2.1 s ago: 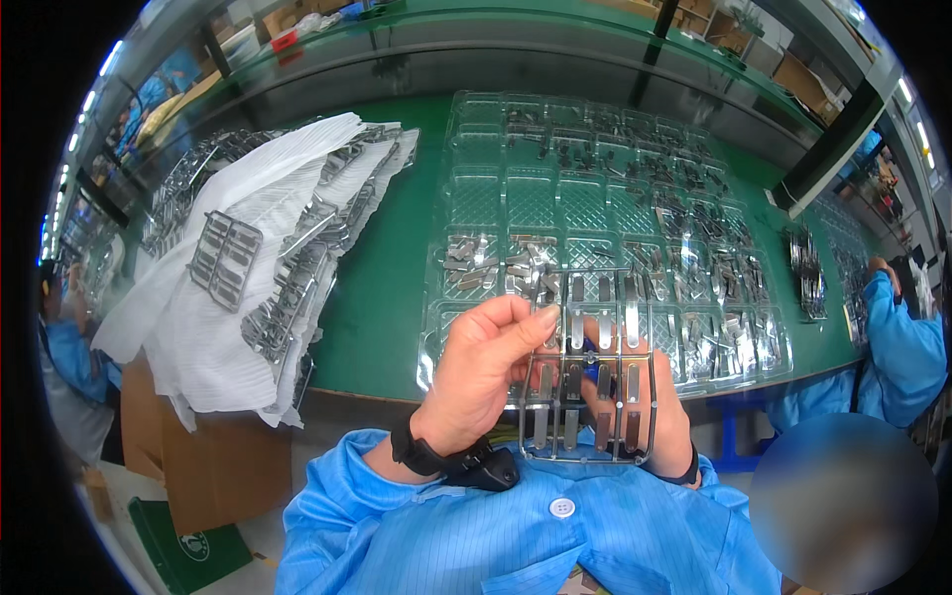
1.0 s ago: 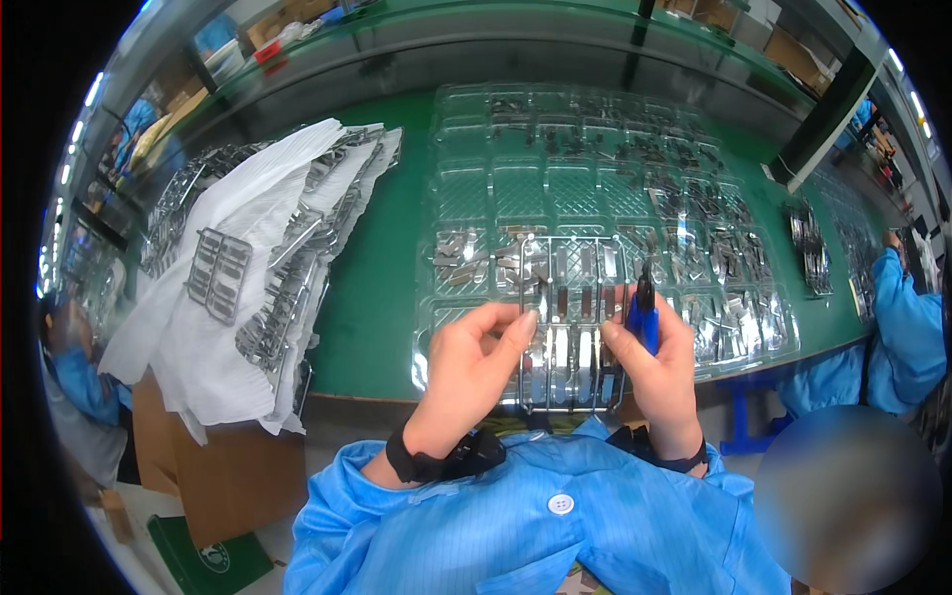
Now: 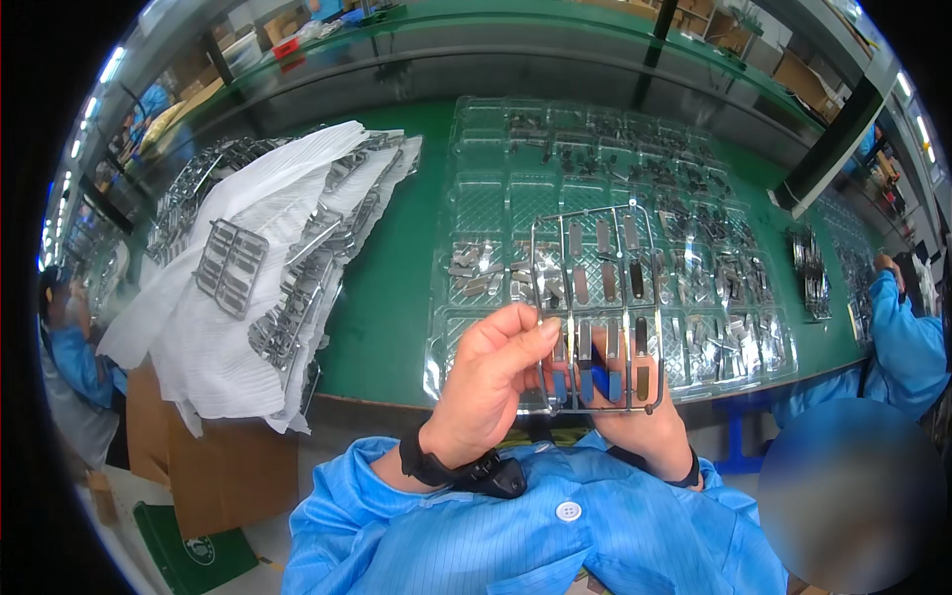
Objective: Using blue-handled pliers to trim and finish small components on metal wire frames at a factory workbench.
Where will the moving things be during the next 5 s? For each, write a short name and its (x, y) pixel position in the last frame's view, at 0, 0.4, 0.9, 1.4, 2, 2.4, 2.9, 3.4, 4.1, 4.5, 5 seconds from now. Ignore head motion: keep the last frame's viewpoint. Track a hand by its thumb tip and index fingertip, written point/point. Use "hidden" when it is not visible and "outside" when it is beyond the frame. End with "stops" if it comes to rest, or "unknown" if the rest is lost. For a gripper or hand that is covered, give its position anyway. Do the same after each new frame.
metal frame with small parts: (597, 309) (592, 307) (596, 311) (583, 307) (579, 303) (558, 273) (583, 270) (599, 280) (569, 287) (574, 310) (559, 337)
blue-handled pliers: (601, 373) (601, 375) (604, 379) (612, 366) (644, 337) (633, 372) (593, 386) (596, 385) (632, 381) (688, 348) (664, 369)
left hand: (551, 323)/(549, 341) (548, 324)/(549, 337) (553, 330)/(551, 341) (541, 324)/(545, 337) (550, 312)/(549, 318) (516, 306)/(523, 324) (536, 305)/(543, 326) (549, 315)/(553, 338) (541, 317)/(548, 339) (541, 333)/(545, 332) (526, 293)/(542, 291)
right hand: (580, 381)/(581, 342) (576, 382)/(580, 337) (578, 385)/(580, 335) (606, 387)/(610, 345) (607, 354)/(612, 326) (618, 370)/(626, 346) (588, 387)/(592, 345) (584, 391)/(586, 337) (632, 389)/(634, 350) (672, 355)/(684, 328) (623, 375)/(626, 330)

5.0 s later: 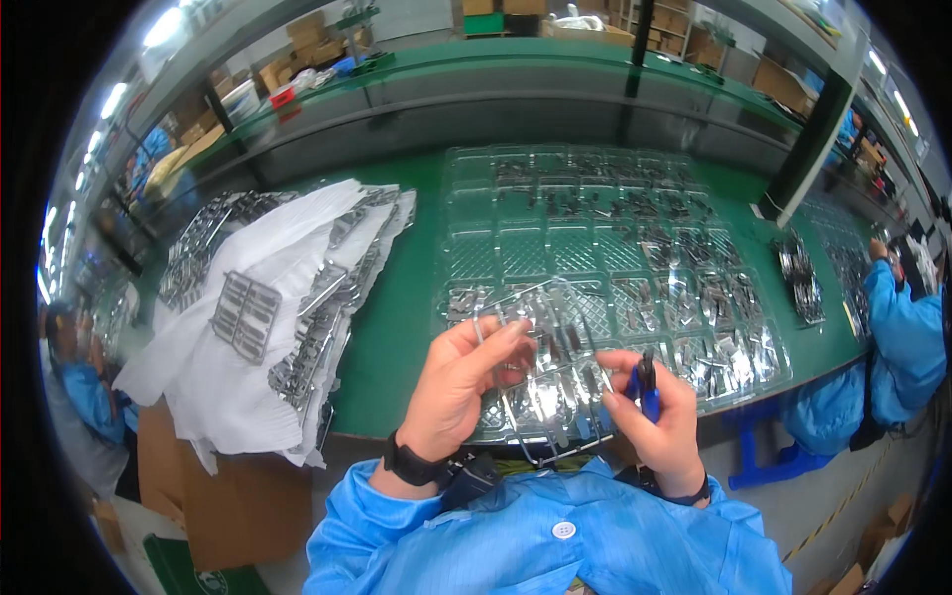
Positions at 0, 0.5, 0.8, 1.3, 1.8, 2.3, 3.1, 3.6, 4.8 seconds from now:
metal frame with small parts: (546, 369) (550, 398) (558, 417) (555, 427) (536, 420) (549, 390) (545, 396) (534, 392) (529, 357)
blue-handled pliers: (647, 390) (656, 382) (602, 384) (601, 392) (627, 378) (614, 376) (599, 399) (637, 383) (594, 396)
left hand: (511, 332)/(527, 329) (530, 331)/(538, 334) (544, 343)/(550, 346) (541, 353)/(548, 354) (530, 355)/(526, 345) (546, 365)/(550, 357) (537, 357)/(543, 361) (536, 362)/(535, 351) (540, 365)/(546, 357)
right hand: (608, 398)/(607, 357) (623, 382)/(625, 350) (582, 393)/(580, 346) (586, 401)/(579, 346) (616, 388)/(626, 364) (588, 383)/(589, 371) (587, 412)/(585, 363) (622, 392)/(632, 369) (586, 411)/(578, 368)

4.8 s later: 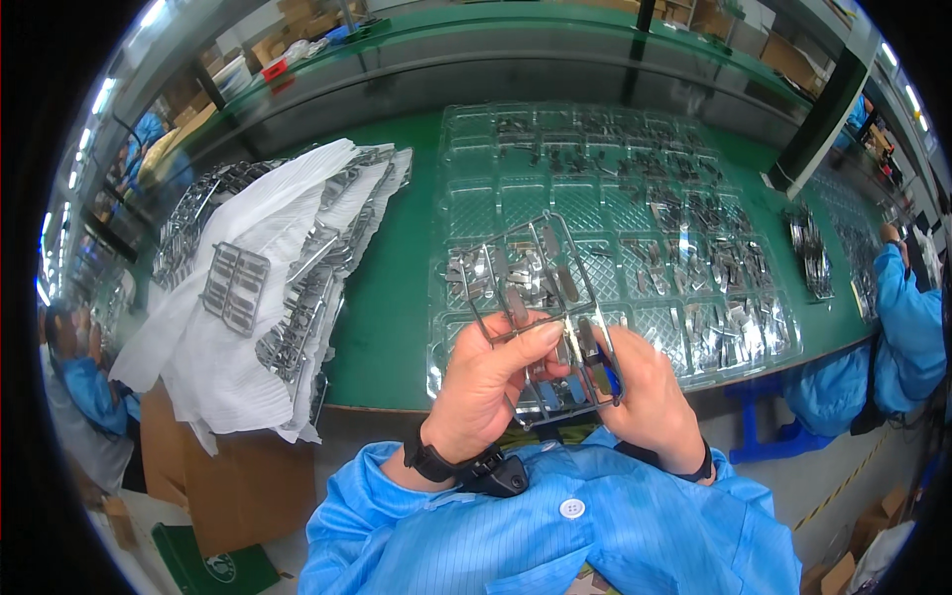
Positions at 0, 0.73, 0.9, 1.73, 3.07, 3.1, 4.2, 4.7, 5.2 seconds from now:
metal frame with small parts: (535, 321) (534, 322) (534, 323) (532, 311) (539, 288) (540, 288) (536, 282) (537, 300) (586, 333)
blue-handled pliers: (604, 364) (604, 365) (604, 366) (624, 346) (604, 383) (605, 383) (606, 383) (686, 337) (717, 313)
left hand: (548, 330)/(554, 321) (544, 328)/(551, 325) (549, 330)/(552, 327) (546, 318)/(544, 308) (539, 330)/(546, 331) (539, 330)/(546, 331) (543, 334)/(550, 330) (551, 357)/(535, 333) (485, 300)/(498, 299)
right hand: (594, 381)/(587, 334) (602, 381)/(590, 324) (608, 381)/(593, 323) (597, 357)/(601, 340) (594, 385)/(595, 334) (594, 384)/(595, 334) (593, 386)/(599, 358) (669, 342)/(682, 311) (669, 329)/(676, 306)

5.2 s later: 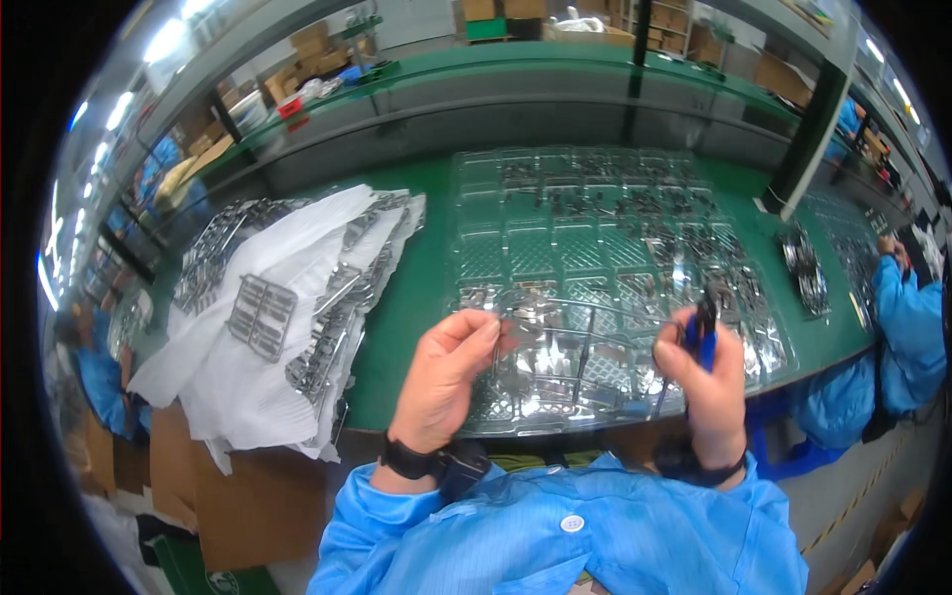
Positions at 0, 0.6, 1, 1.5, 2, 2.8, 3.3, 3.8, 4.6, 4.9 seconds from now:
metal frame with small parts: (583, 357) (562, 392) (576, 427) (573, 425) (567, 427) (559, 382) (544, 377) (556, 386) (537, 337) (524, 327)
blue-handled pliers: (704, 333) (678, 351) (605, 384) (605, 385) (604, 388) (632, 363) (633, 373) (602, 389) (624, 362) (627, 364)
left hand: (493, 329)/(506, 328) (509, 326)/(516, 338) (547, 348)/(551, 361) (551, 351)/(554, 366) (551, 352)/(551, 367) (532, 330)/(542, 323) (540, 346)/(545, 348) (550, 355)/(554, 356) (538, 334)/(538, 320) (537, 341)/(544, 341)
right hand: (659, 350)/(666, 330) (641, 369)/(640, 339) (588, 390)/(586, 350) (593, 394)/(584, 349) (593, 398)/(583, 352) (598, 381)/(598, 374) (609, 372)/(616, 348) (587, 398)/(588, 363) (593, 373)/(597, 369) (598, 367)/(605, 355)

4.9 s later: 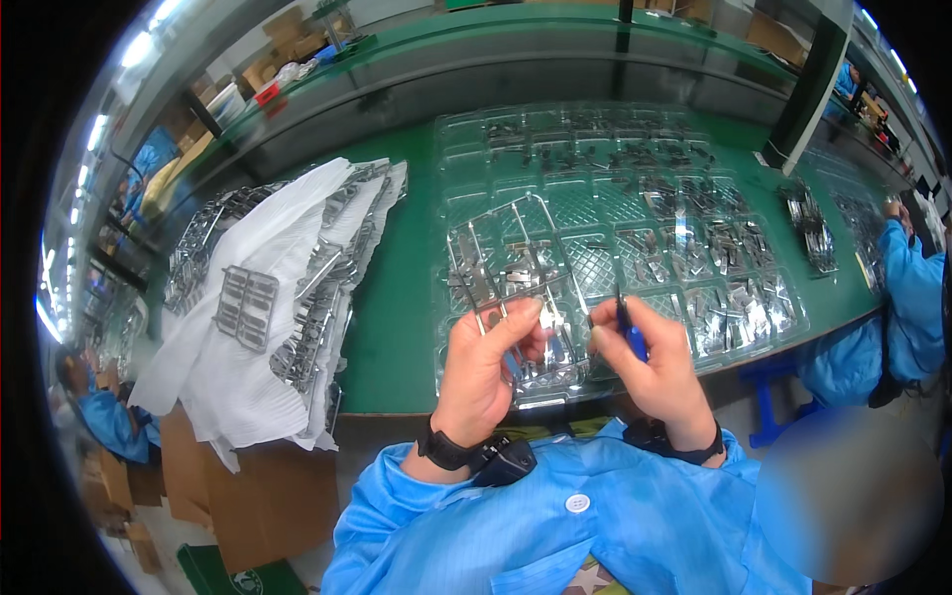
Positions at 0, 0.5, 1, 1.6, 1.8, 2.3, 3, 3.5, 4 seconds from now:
metal frame with small parts: (516, 295) (539, 302) (543, 304) (532, 303) (535, 285) (523, 278) (511, 277) (504, 277) (531, 277)
blue-handled pliers: (629, 329) (598, 348) (600, 351) (624, 339) (628, 319) (606, 365) (605, 368) (642, 338) (640, 295)
left hand: (530, 309)/(539, 309) (535, 319)/(546, 324) (538, 324)/(546, 325) (545, 314)/(538, 306) (555, 323)/(553, 317) (526, 317)/(535, 317) unknown
right hand: (598, 333)/(606, 320) (588, 350)/(582, 317) (591, 353)/(585, 320) (600, 344)/(605, 332) (596, 331)/(598, 331) (586, 367)/(589, 331) (595, 374)/(588, 333) (626, 353)/(631, 327) (603, 297)/(608, 280)

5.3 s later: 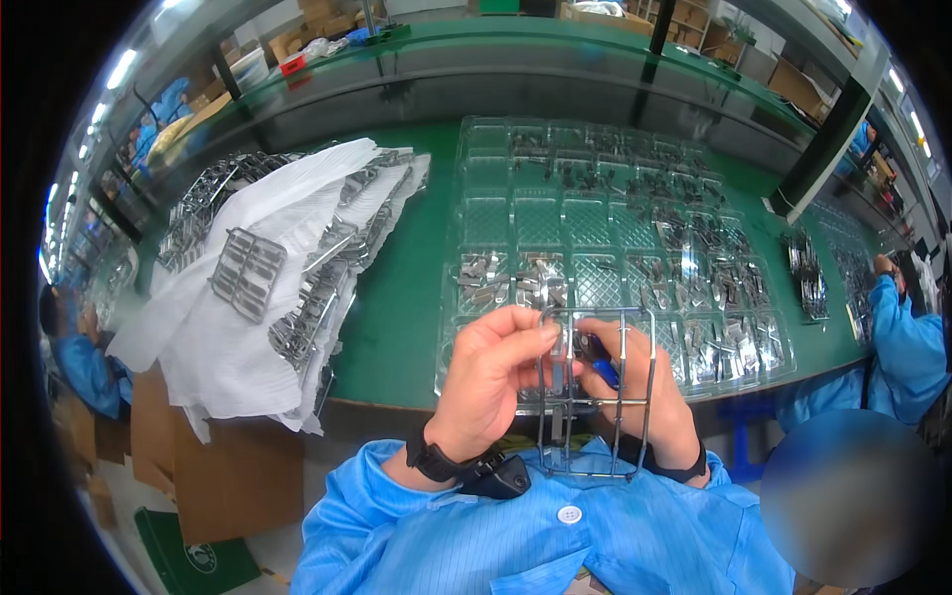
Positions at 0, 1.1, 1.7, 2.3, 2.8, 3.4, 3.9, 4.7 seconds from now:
metal frame with small parts: (597, 397) (596, 418) (561, 382) (565, 350) (565, 364) (580, 367) (582, 368) (567, 360)
blue-handled pliers: (601, 363) (600, 380) (620, 378) (669, 336) (599, 376) (589, 380) (592, 379) (666, 361)
left hand: (545, 325)/(552, 330) (548, 342)/(556, 348) (528, 321)/(531, 303) (535, 332)/(552, 329) (531, 324)/(557, 312) (539, 330)/(555, 320) (546, 333)/(557, 326) (539, 317)/(555, 312)
right hand: (584, 371)/(587, 324) (593, 392)/(595, 353) (598, 380)/(606, 355) (635, 341)/(634, 335) (588, 377)/(597, 351) (581, 385)/(581, 345) (583, 389)/(585, 340) (630, 371)/(639, 345)

